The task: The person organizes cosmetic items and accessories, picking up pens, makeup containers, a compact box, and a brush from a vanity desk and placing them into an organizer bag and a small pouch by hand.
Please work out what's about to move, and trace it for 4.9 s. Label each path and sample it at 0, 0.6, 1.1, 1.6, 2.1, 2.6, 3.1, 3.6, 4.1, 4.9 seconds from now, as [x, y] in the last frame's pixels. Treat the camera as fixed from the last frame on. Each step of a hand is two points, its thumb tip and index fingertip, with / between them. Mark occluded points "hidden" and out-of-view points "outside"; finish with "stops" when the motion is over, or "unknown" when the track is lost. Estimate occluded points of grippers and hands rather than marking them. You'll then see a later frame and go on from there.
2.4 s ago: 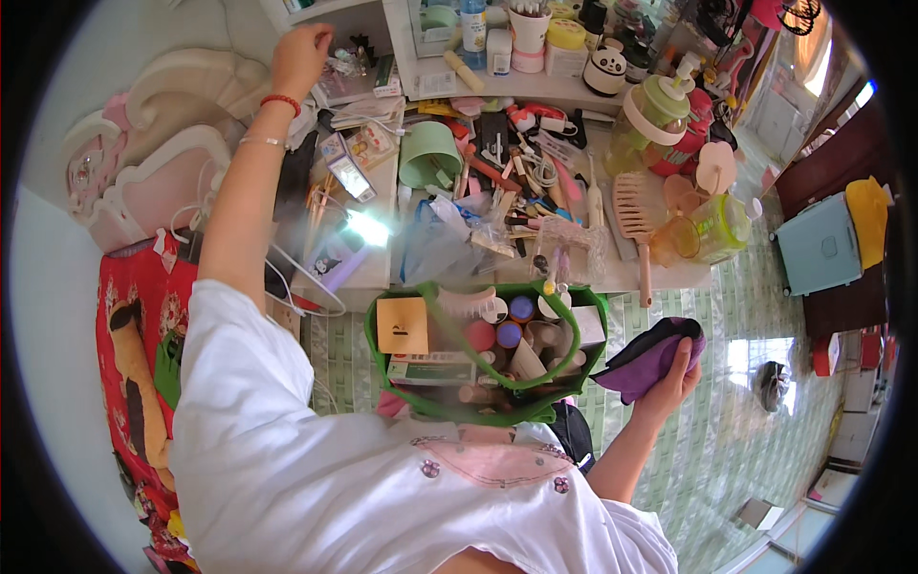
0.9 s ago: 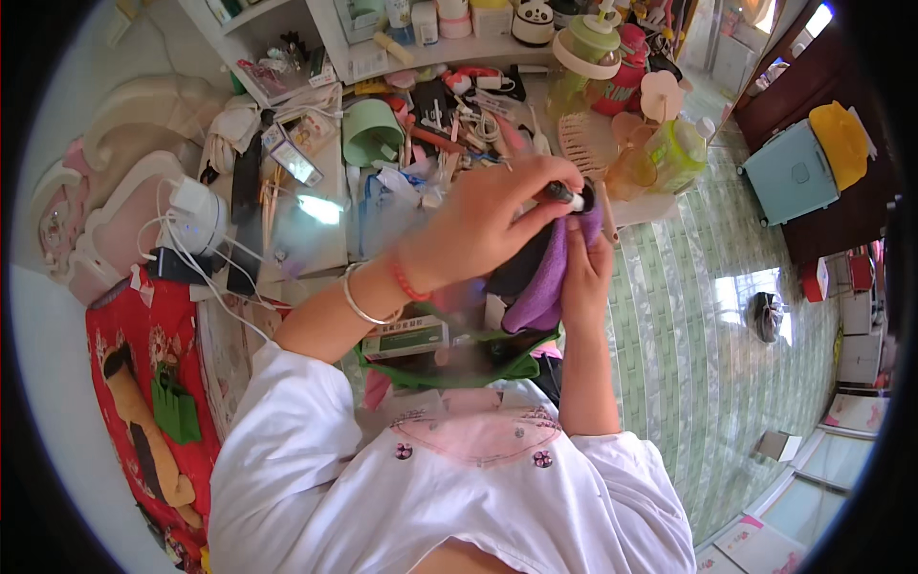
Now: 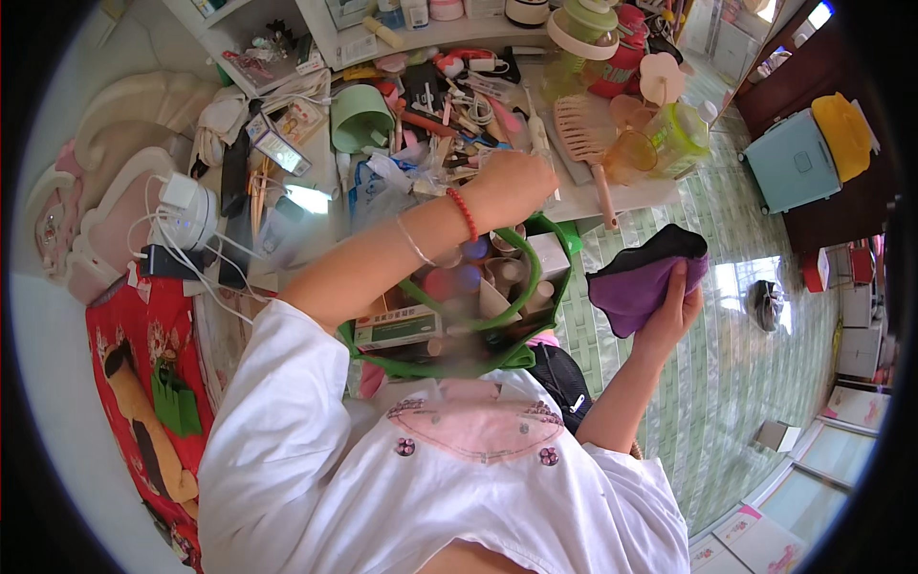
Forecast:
purple and black cloth: [645, 280] [649, 282] [637, 283] [550, 177] [560, 269] [641, 322] [639, 321] [636, 314] [629, 302] [512, 292]
small black-capped cosmetic tube: hidden hidden hidden [576, 111] [575, 187] [541, 130] [550, 197] [541, 200] stops
coiled white cable: [473, 112] [473, 112] [473, 112] [473, 112] [473, 112] [473, 112] [473, 112] [474, 98] [475, 84] [451, 245]
left hand: [538, 201]/[536, 190] [534, 218]/[518, 202] [482, 143]/[490, 137] [568, 129]/[577, 96] [572, 208]/[583, 158] [548, 141]/[553, 122] [544, 212]/[544, 195] [522, 104]/[516, 107] [480, 95]/[476, 84] [424, 251]/[449, 246]
right hand: [681, 264]/[667, 258] [683, 269]/[674, 258] [671, 267]/[655, 265] [570, 172]/[581, 110] [571, 201]/[548, 189] [654, 292]/[655, 265] [674, 301]/[663, 276] [665, 293]/[653, 268] [661, 283]/[642, 254] [521, 296]/[508, 243]

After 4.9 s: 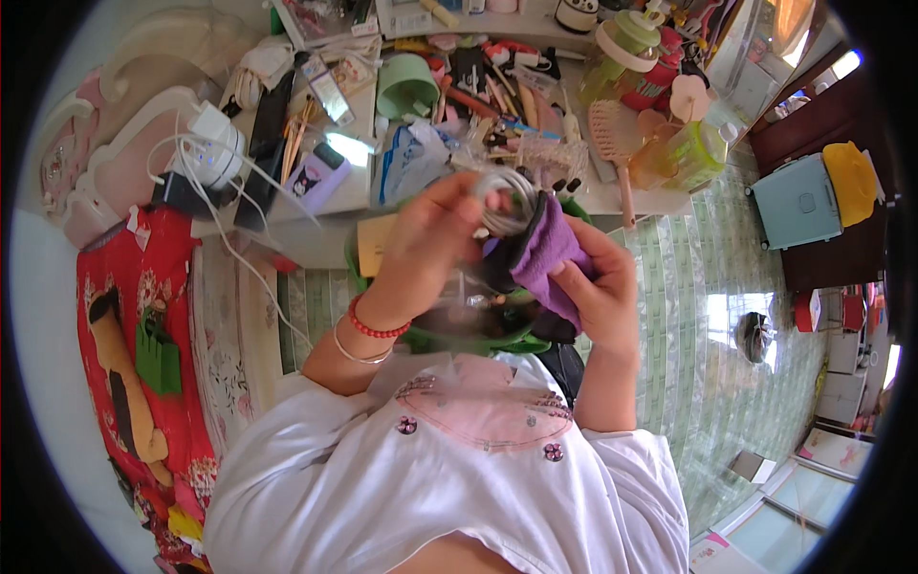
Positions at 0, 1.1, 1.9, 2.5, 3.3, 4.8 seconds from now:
purple and black cloth: [545, 261] [619, 297] [626, 282] [585, 203] [532, 289] [638, 317]
reddish-brown cosmetic stick: [470, 103] [470, 103] [492, 93] hidden hidden hidden
left hand: [477, 202]/[498, 204] [436, 272]/[437, 261] [472, 99]/[475, 89] [554, 272]/[561, 256] [507, 274]/[508, 257] [546, 157]/[535, 152]
right hand: [555, 264]/[547, 215] [631, 288]/[629, 271] [641, 276]/[638, 256] [610, 205]/[603, 175] [562, 259]/[535, 267] [674, 306]/[660, 286]

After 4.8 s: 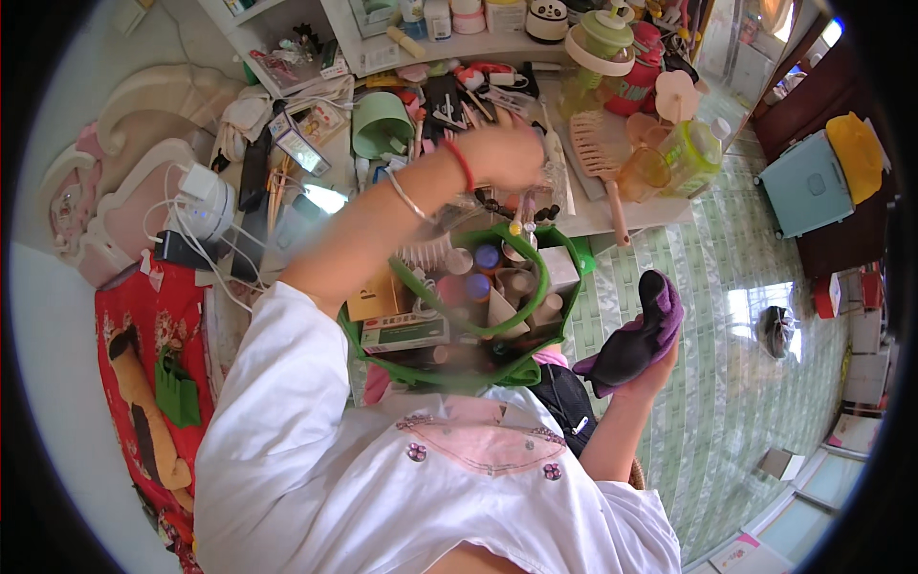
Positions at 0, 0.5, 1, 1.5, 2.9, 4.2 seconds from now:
purple and black cloth: [635, 339] [638, 341] [640, 335] [639, 337] [585, 180] [599, 296]
black makeup pen: [443, 128] [443, 128] [443, 128] [443, 128] [465, 95] [283, 30]
left hand: [526, 180]/[515, 175] [492, 150]/[494, 139] [386, 32]/[392, 29] [262, 38]/[263, 35] [471, 87]/[463, 85] [272, 20]/[272, 14]
right hand: [674, 324]/[657, 304] [677, 330]/[662, 308] [679, 323]/[662, 302] [677, 324]/[660, 304] [621, 166]/[596, 148] [621, 288]/[612, 284]

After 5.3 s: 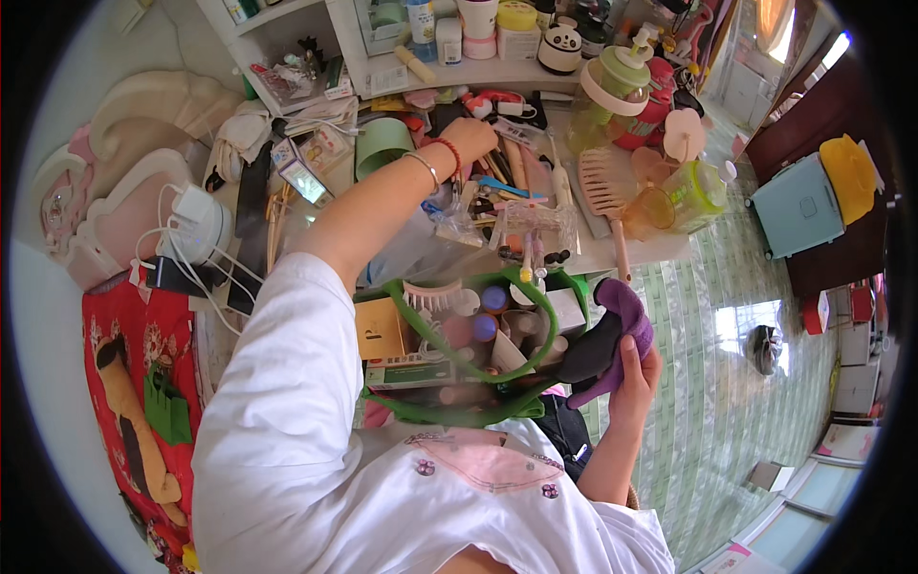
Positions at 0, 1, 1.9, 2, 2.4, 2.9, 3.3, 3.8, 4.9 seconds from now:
purple and black cloth: [610, 342] [548, 214] [511, 355] [502, 370] [555, 373] [562, 364] [559, 359] [566, 366] [496, 396]
small pink cosmetic item: hidden [520, 202] [467, 373] [455, 372] [242, 154] hidden hidden hidden hidden
slim white makeup brush: [456, 154] [456, 154] [456, 154] [456, 154] [456, 154] [456, 154] [456, 154] hidden [467, 323]
left hand: [481, 147]/[480, 145] [536, 172]/[540, 169] [470, 375]/[466, 363] [460, 379]/[456, 366] [231, 159]/[242, 142] [269, 53]/[271, 50] [372, 61]/[372, 51] [460, 137]/[443, 136] [445, 293]/[444, 260]
right hand: [631, 338]/[625, 332] [545, 213]/[539, 198] [501, 373]/[502, 362] [499, 386]/[500, 375] [553, 374]/[553, 371] [562, 363]/[562, 361] [559, 360]/[558, 358] [565, 367]/[564, 365] [510, 377]/[493, 353]

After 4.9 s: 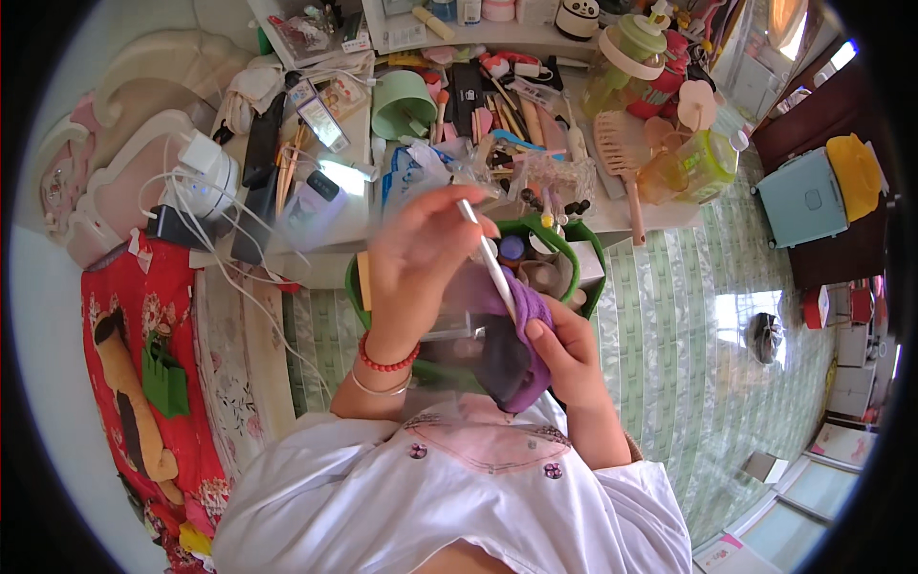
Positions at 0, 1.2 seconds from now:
purple and black cloth: [514, 344] [540, 360]
left hand: [467, 223]/[466, 191] [558, 214]/[565, 201]
right hand: [528, 323]/[510, 299] [553, 360]/[536, 339]

